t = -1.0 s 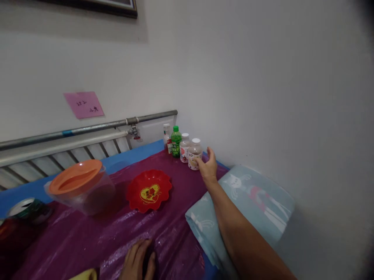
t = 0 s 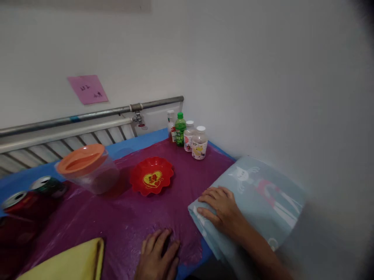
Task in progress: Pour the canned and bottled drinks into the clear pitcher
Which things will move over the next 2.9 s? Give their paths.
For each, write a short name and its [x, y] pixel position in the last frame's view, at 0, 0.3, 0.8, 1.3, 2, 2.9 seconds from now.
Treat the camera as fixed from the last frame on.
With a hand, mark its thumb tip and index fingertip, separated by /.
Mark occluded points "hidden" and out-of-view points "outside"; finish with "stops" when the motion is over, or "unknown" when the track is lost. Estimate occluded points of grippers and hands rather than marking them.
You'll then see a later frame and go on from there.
left hand: [171, 252]/[177, 242] [165, 254]/[173, 244] [101, 268]/[102, 251] [84, 275]/[86, 262] [84, 273]/[86, 260] outside
right hand: [199, 207]/[198, 202] [199, 205]/[197, 201] [187, 205]/[183, 190] [154, 193]/[150, 193] [151, 199]/[149, 203] [145, 195]/[144, 186]

